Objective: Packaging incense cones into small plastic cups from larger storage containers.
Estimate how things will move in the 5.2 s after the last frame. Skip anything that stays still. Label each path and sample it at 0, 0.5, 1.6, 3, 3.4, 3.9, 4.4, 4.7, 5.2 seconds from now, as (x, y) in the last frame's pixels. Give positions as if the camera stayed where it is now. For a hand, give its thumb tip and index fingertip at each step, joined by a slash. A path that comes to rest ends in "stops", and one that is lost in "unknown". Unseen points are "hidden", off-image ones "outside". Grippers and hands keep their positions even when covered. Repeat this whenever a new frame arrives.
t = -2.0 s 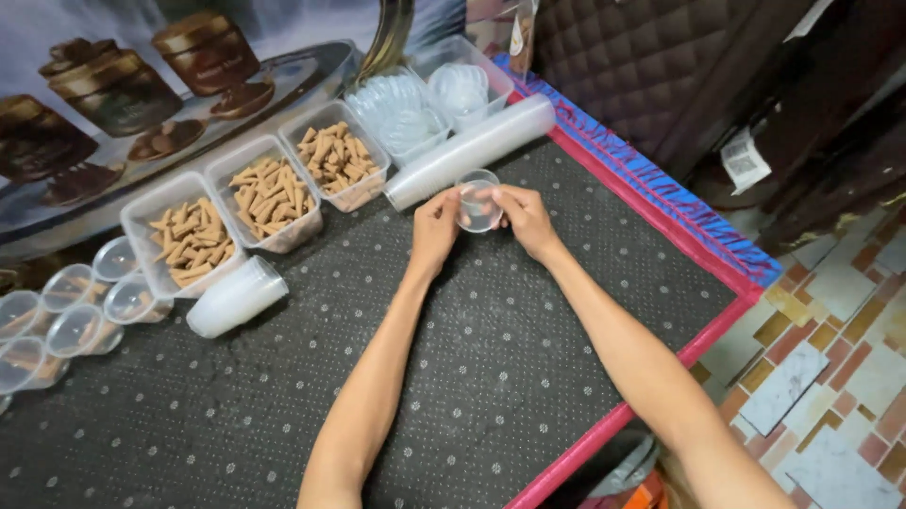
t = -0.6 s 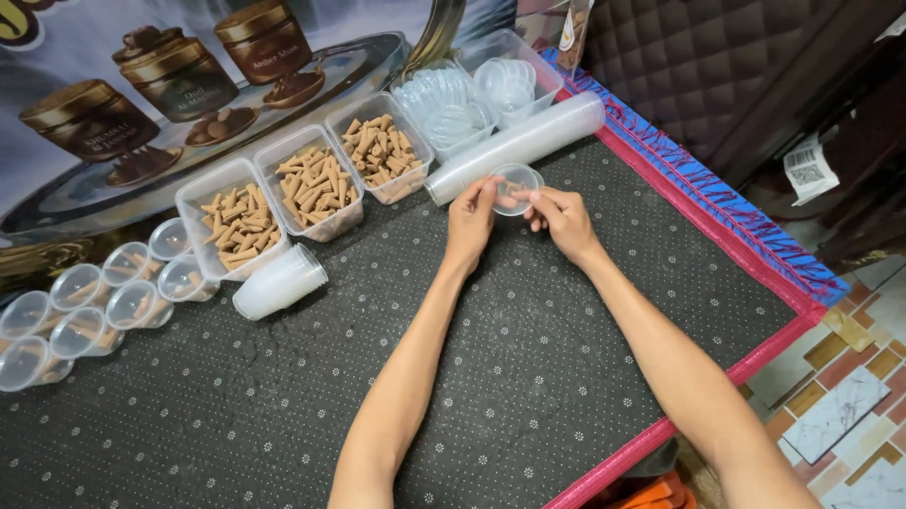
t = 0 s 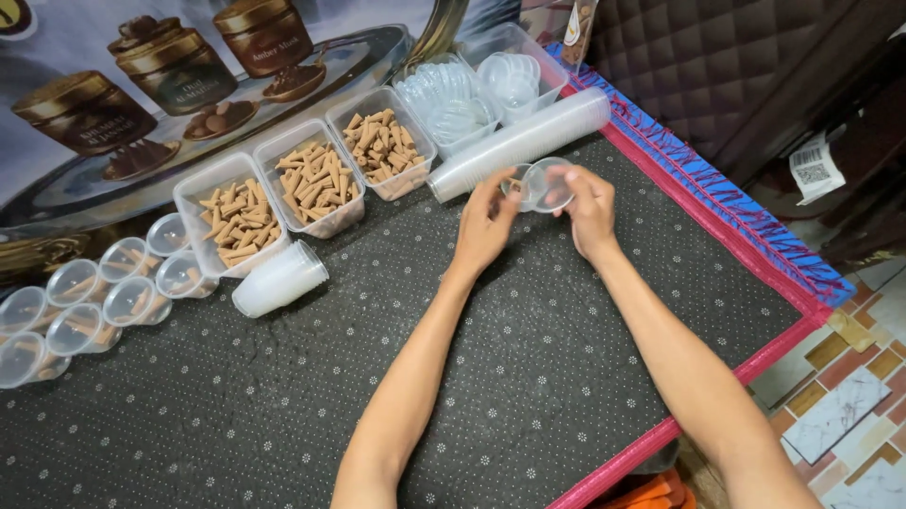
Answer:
round clear plastic lid: (549, 185) (526, 183) (519, 176) (519, 179) (517, 181) (518, 186) stops
left hand: (520, 188)/(517, 168) (523, 206)/(523, 188) (516, 199)/(514, 177) (510, 193)/(501, 185) (508, 191)/(501, 184) (505, 186)/(494, 171) (506, 191)/(493, 169) (498, 186)/(491, 165) (482, 175)/(484, 166)
right hand: (568, 171)/(550, 166) (539, 181)/(531, 164) (521, 191)/(525, 157) (523, 201)/(520, 167) (537, 185)/(522, 167) (513, 208)/(521, 163) (515, 209)/(515, 168) (523, 202)/(516, 172) (520, 203)/(518, 177)

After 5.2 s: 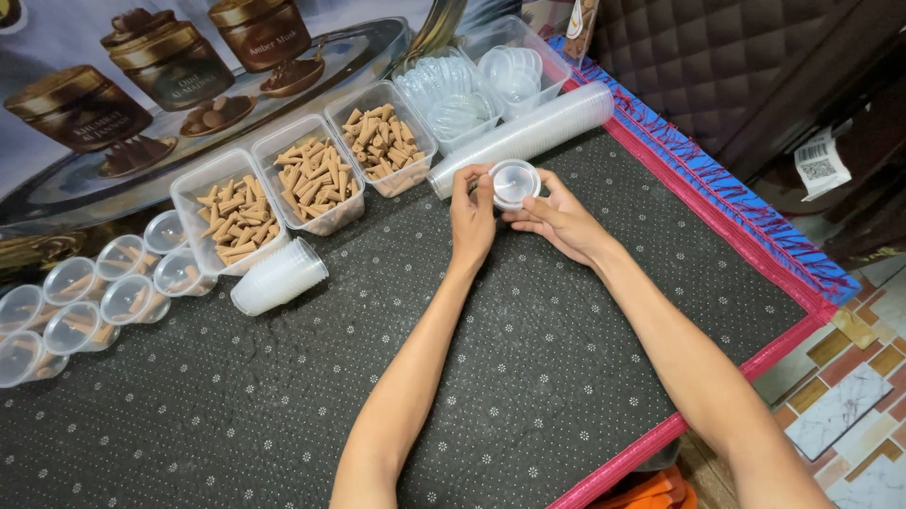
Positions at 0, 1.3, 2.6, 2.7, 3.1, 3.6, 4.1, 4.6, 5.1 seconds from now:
left hand: (483, 171)/(485, 161) (495, 175)/(494, 167) (513, 184)/(500, 164) (509, 182)/(501, 161) (500, 181)/(498, 158) (509, 181)/(501, 164) (506, 186)/(502, 160) (506, 176)/(501, 164) (497, 182)/(500, 158)

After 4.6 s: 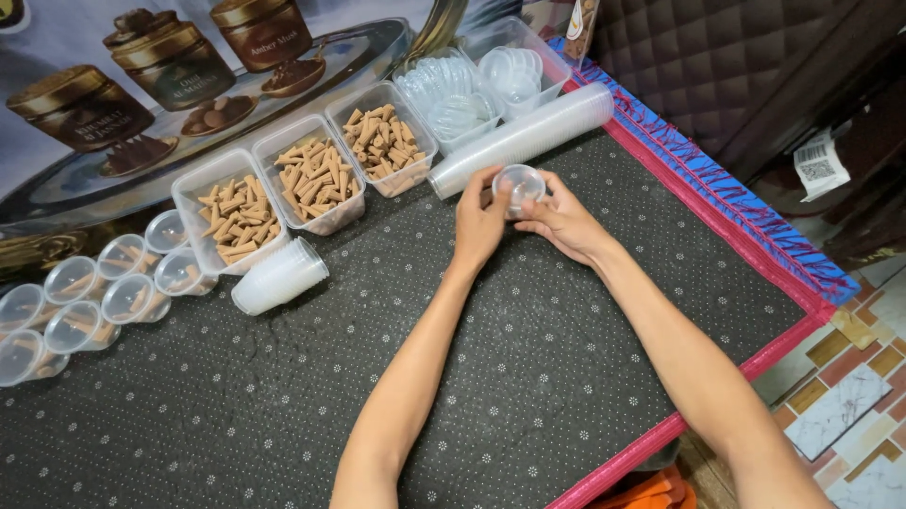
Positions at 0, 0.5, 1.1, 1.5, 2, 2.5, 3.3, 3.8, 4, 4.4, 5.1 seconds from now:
small clear plastic cup with incense cones: (518, 194) (514, 196) (517, 194) (512, 195) (518, 192) (513, 196) (516, 193) (520, 190) (518, 190) (515, 189) (426, 247)
round clear plastic lid: (518, 188) (514, 190) (517, 189) (512, 189) (518, 188) (513, 190) (516, 187) (520, 184) (518, 186) (515, 184) (424, 241)
left hand: (506, 176)/(501, 164) (497, 182)/(500, 158) (511, 186)/(503, 161) (504, 185)/(500, 157) (521, 188)/(508, 158) (508, 186)/(503, 157) (505, 182)/(505, 158) (519, 184)/(508, 156) (514, 189)/(505, 156) (496, 176)/(495, 161) (432, 255)/(404, 220)
right hand: (517, 202)/(519, 172) (523, 196)/(511, 177) (512, 210)/(512, 169) (530, 188)/(514, 173) (517, 205)/(514, 169) (531, 188)/(513, 175) (523, 202)/(514, 175) (523, 202)/(520, 167) (520, 205)/(515, 168) (534, 186)/(517, 171) (451, 236)/(452, 210)

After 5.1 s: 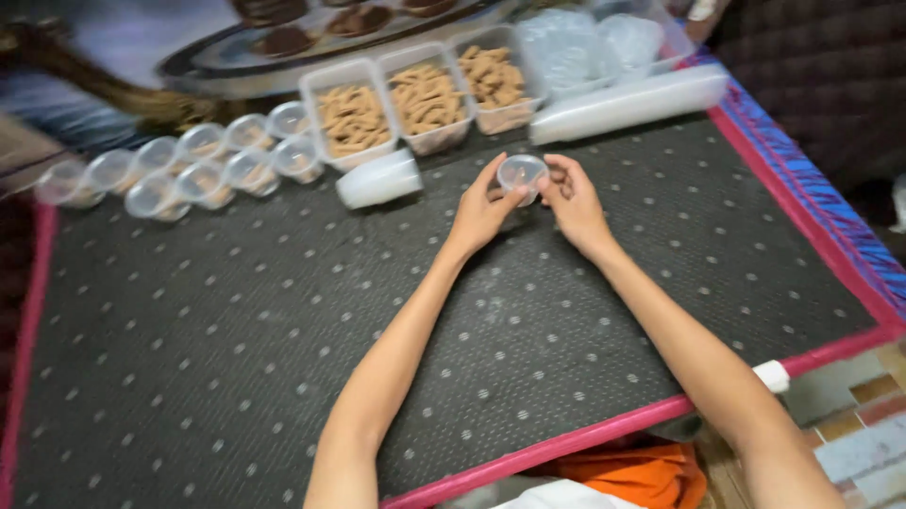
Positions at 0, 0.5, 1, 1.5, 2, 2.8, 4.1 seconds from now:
small clear plastic cup with incense cones: (522, 180) (253, 243) (86, 230) (96, 215) (94, 213) (111, 211) (111, 211)
round clear plastic lid: (522, 173) (255, 236) (90, 224) (101, 209) stops
small clear plastic cup: hidden hidden hidden hidden hidden (412, 173) (524, 140)
left hand: (525, 189)/(503, 155) (261, 252)/(223, 228) (105, 234)/(55, 225) (116, 217)/(70, 208) (113, 214)/(61, 206) (409, 176)/(401, 157) (533, 162)/(511, 114)
right hand: (540, 180)/(546, 157) (277, 247)/(278, 218) (119, 252)/(121, 214) (124, 248)/(132, 212) (132, 250)/(139, 214) (422, 169)/(414, 159) (546, 147)/(536, 152)

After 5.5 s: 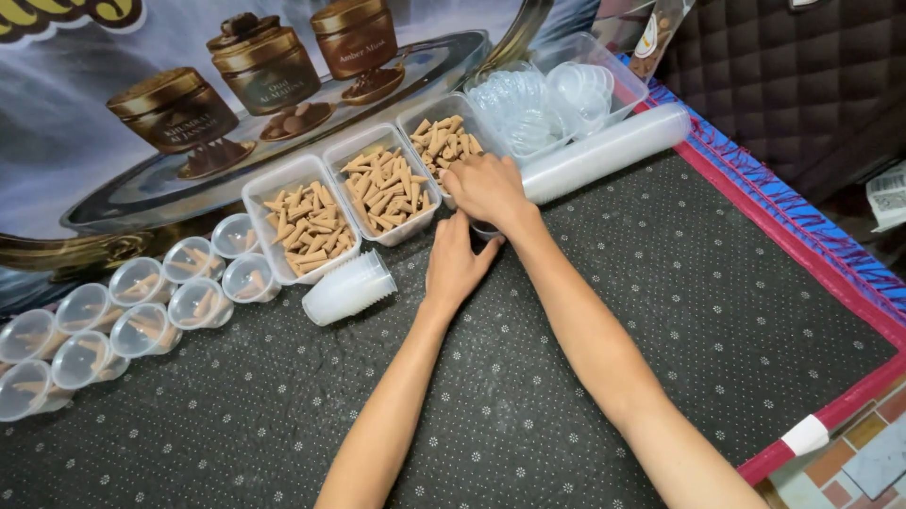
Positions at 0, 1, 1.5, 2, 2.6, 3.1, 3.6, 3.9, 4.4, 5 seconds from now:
brown incense cone: hidden hidden (464, 162) (488, 202) (482, 219) hidden hidden hidden hidden hidden
right hand: (444, 173)/(455, 182) (446, 175)/(459, 190) (467, 169)/(465, 170) (495, 209)/(487, 198) (483, 219)/(481, 215) (471, 166)/(471, 162) (445, 163)/(456, 180) (442, 167)/(458, 190) (438, 164)/(456, 182) (436, 173)/(463, 196)

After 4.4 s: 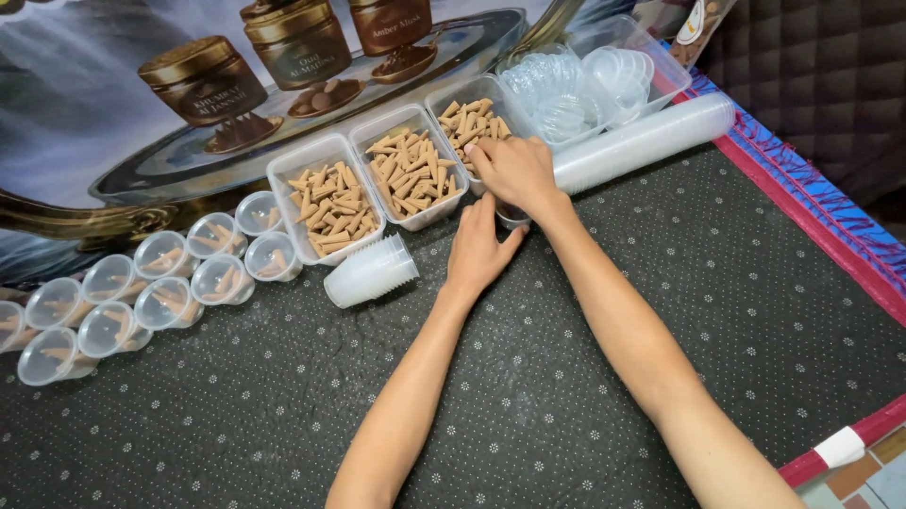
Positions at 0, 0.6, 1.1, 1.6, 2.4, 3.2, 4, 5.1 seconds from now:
brown incense cone: hidden hidden (479, 171) (509, 190) (509, 204) (509, 204) (509, 204) hidden
brown incense cone: hidden hidden hidden hidden hidden hidden (496, 137) (512, 199)
right hand: (466, 148)/(483, 167) (465, 157)/(490, 182) (484, 175)/(481, 163) (513, 195)/(504, 184) (517, 167)/(509, 163) (468, 153)/(475, 127) (503, 133)/(488, 122) (523, 207)/(519, 205)

